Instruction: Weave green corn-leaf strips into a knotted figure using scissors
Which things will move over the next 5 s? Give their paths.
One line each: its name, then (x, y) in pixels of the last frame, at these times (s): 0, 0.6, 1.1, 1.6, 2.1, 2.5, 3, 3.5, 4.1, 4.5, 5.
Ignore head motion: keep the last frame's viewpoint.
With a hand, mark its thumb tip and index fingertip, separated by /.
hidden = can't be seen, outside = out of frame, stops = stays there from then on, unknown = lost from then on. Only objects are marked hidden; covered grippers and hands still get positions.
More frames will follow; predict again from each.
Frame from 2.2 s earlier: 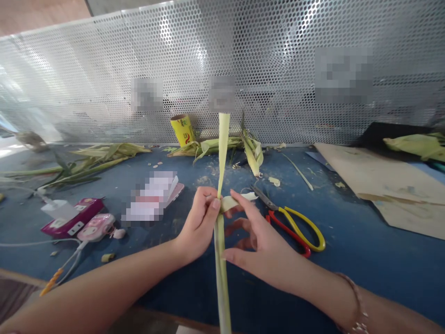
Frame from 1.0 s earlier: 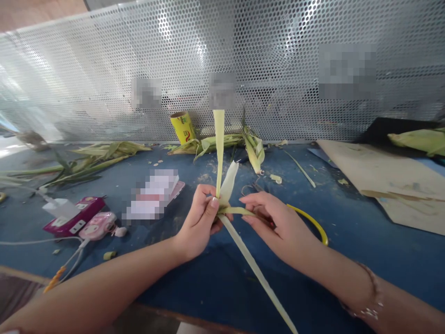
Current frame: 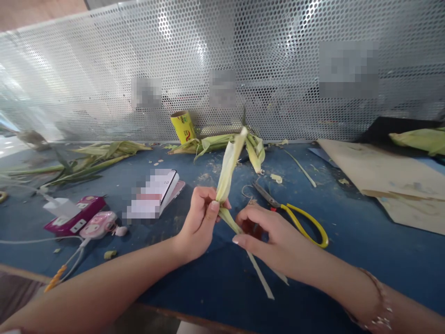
woven green corn-leaf strips: (222, 207) (224, 207) (237, 213) (227, 209) (227, 209) (219, 207) (217, 208) (217, 207) (217, 205) (219, 202) (220, 202)
left hand: (217, 202)/(217, 204) (216, 197)/(220, 205) (235, 211)/(232, 214) (230, 225)/(230, 205) (221, 197)/(231, 204) (213, 193)/(225, 198) (207, 200)/(221, 199) (201, 194)/(217, 193) (201, 197)/(220, 192) (215, 219)/(225, 186) (222, 193)/(228, 193)
right hand: (234, 235)/(243, 238) (257, 207)/(250, 208) (256, 228)/(240, 210) (238, 252)/(215, 240) (236, 253)/(215, 242) (247, 207)/(240, 210) (252, 213)/(247, 218) (256, 210)/(249, 216) (255, 211)/(249, 215) (252, 219)/(235, 205) (248, 220)/(235, 206)

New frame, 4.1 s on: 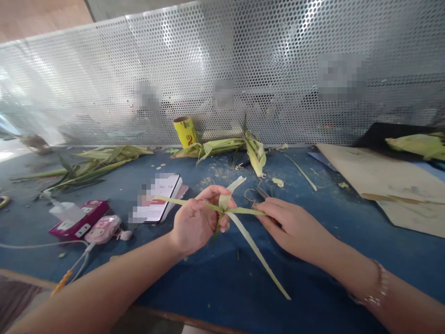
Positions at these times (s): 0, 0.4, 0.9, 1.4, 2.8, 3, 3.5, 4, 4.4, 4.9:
woven green corn-leaf strips: (223, 209) (225, 205) (226, 206) (239, 219) (214, 203) (215, 204) (217, 202) (216, 198) (218, 199) (216, 205)
left hand: (209, 201)/(226, 195) (222, 222)/(231, 190) (228, 197)/(234, 196) (244, 212)/(247, 219) (210, 189)/(224, 195) (201, 186)/(226, 193) (209, 194)/(222, 182) (216, 200)/(217, 187) (209, 187)/(223, 188) (213, 186)/(225, 196)
right hand: (260, 214)/(253, 219) (257, 222)/(240, 208) (253, 223)/(240, 209) (252, 203)/(247, 200) (251, 218)/(246, 201) (237, 244)/(230, 215) (239, 237)/(224, 220) (237, 243)/(222, 222) (234, 239)/(220, 222) (212, 210)/(198, 169)

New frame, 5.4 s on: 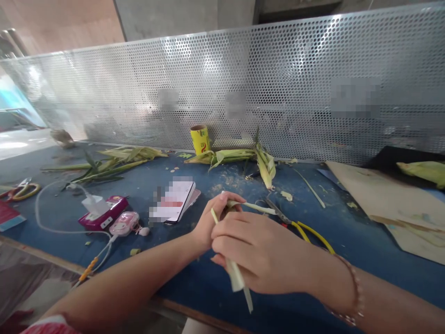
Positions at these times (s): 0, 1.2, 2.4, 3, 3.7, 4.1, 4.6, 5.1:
woven green corn-leaf strips: (228, 208) (238, 212) (234, 212) (237, 211) (239, 216) (237, 215) (235, 210) (234, 208)
left hand: (228, 191)/(239, 203) (243, 211)/(242, 199) (243, 208)/(233, 185) (248, 214)/(235, 190) (253, 226)/(241, 196) (251, 220)/(238, 194) (248, 216)/(236, 192) (247, 212)/(233, 190)
right hand: (219, 254)/(220, 258) (247, 216)/(244, 231) (254, 226)/(252, 232) (267, 195)/(261, 196) (268, 193)/(268, 193) (252, 220)/(249, 215) (263, 206)/(250, 203) (269, 197)/(256, 187)

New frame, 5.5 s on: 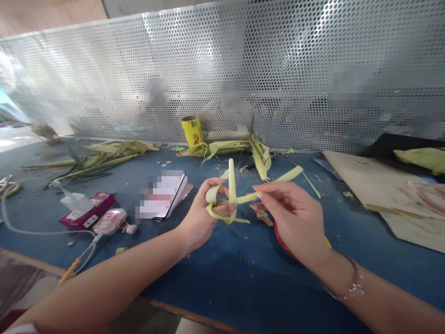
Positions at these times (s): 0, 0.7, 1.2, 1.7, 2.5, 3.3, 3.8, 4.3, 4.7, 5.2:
woven green corn-leaf strips: (225, 204) (230, 209) (227, 208) (233, 212) (232, 212) (234, 212) (234, 217) (234, 231) (233, 223) (229, 213)
left hand: (238, 205)/(223, 184) (246, 213)/(232, 191) (240, 209)/(228, 188) (247, 221)/(237, 195) (251, 228)/(228, 181) (252, 227)/(223, 179) (252, 223)/(234, 190) (247, 218)/(241, 193) (242, 215)/(238, 195) unknown
right hand: (261, 194)/(259, 192) (255, 209)/(255, 212) (253, 209)/(241, 211) (247, 203)/(246, 205) (235, 207)/(236, 207) (239, 210)/(247, 199) (246, 213)/(230, 212) (242, 238)/(220, 233) (245, 239)/(220, 216) (242, 248)/(214, 251)

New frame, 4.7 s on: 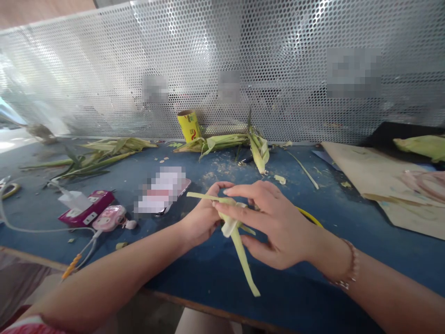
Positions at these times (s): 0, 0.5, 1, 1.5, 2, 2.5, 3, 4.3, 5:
woven green corn-leaf strips: (229, 215) (224, 206) (229, 203) (232, 200) (231, 198) (235, 190) (229, 190) (236, 184) (241, 190)
right hand: (240, 231)/(214, 209) (238, 239)/(210, 243) (239, 218)/(214, 224) (236, 210)/(225, 206) (238, 209)/(215, 201) (248, 204)/(228, 200) (256, 208)/(231, 190) (245, 184)/(247, 189) (251, 183)/(257, 191)

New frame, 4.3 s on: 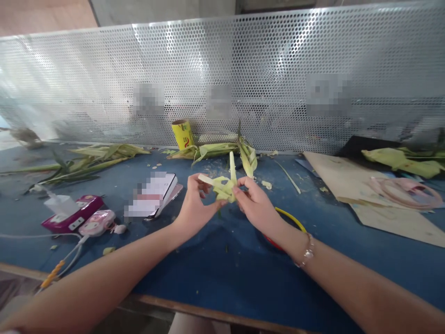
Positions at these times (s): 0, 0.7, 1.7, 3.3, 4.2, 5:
woven green corn-leaf strips: (225, 188) (229, 194) (223, 194) (220, 200) (227, 197) (222, 198)
left hand: (225, 201)/(208, 181) (226, 209)/(219, 181) (205, 179)/(211, 182) (204, 180)/(201, 194) (216, 185)/(215, 200) (218, 189)/(217, 194)
right hand: (233, 188)/(235, 192) (238, 187)/(244, 195) (228, 189)/(232, 196) (238, 183)/(238, 191) (244, 177)/(245, 183) (229, 192)/(229, 198)

